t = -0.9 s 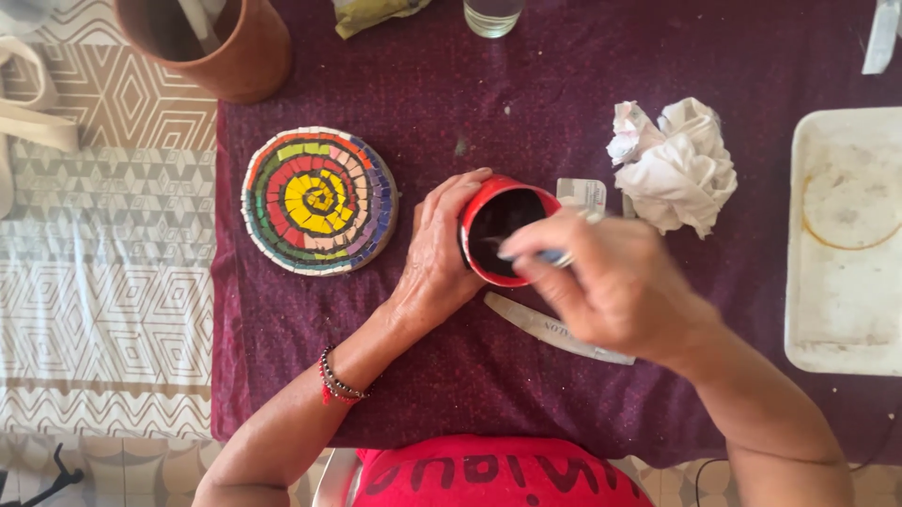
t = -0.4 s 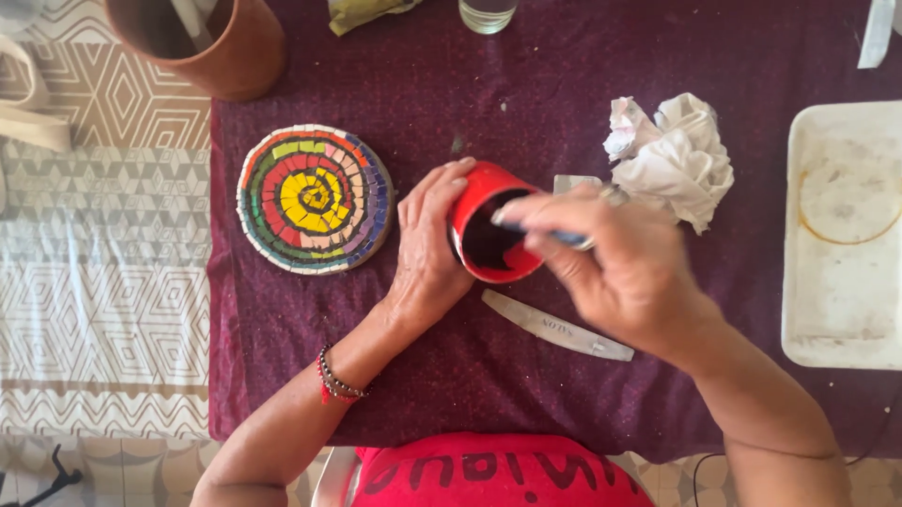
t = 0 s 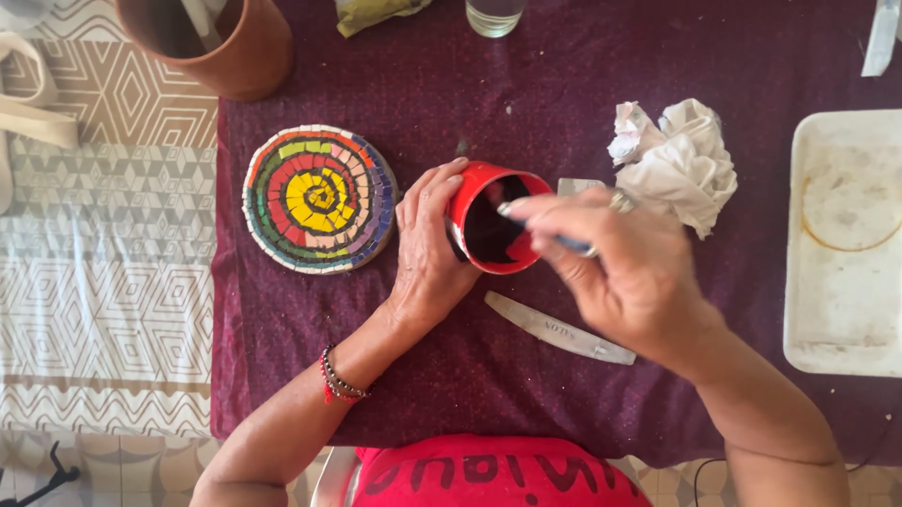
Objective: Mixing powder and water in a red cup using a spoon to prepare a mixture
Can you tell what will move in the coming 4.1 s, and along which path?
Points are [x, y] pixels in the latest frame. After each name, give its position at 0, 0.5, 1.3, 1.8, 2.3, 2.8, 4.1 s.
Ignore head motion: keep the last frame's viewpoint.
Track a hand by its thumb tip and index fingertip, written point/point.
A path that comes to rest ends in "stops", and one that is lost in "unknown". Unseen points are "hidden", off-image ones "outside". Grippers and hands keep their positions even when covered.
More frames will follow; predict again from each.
red cup: [500, 218] [477, 224] [486, 204] [490, 216] [501, 213] stops
spoon with a blue handle: [543, 228] [566, 189] [626, 172] [573, 256] [525, 238] [547, 214] [552, 191]
left hand: [499, 235]/[460, 181] [464, 227]/[428, 221] [514, 258]/[435, 175] [510, 249]/[443, 184] [496, 233]/[461, 177] stops
right hand: [534, 243]/[531, 225] [615, 142]/[612, 142] [759, 137]/[751, 124] [621, 283]/[585, 252] [535, 251]/[537, 225] [547, 226]/[544, 202] [581, 192]/[567, 184]

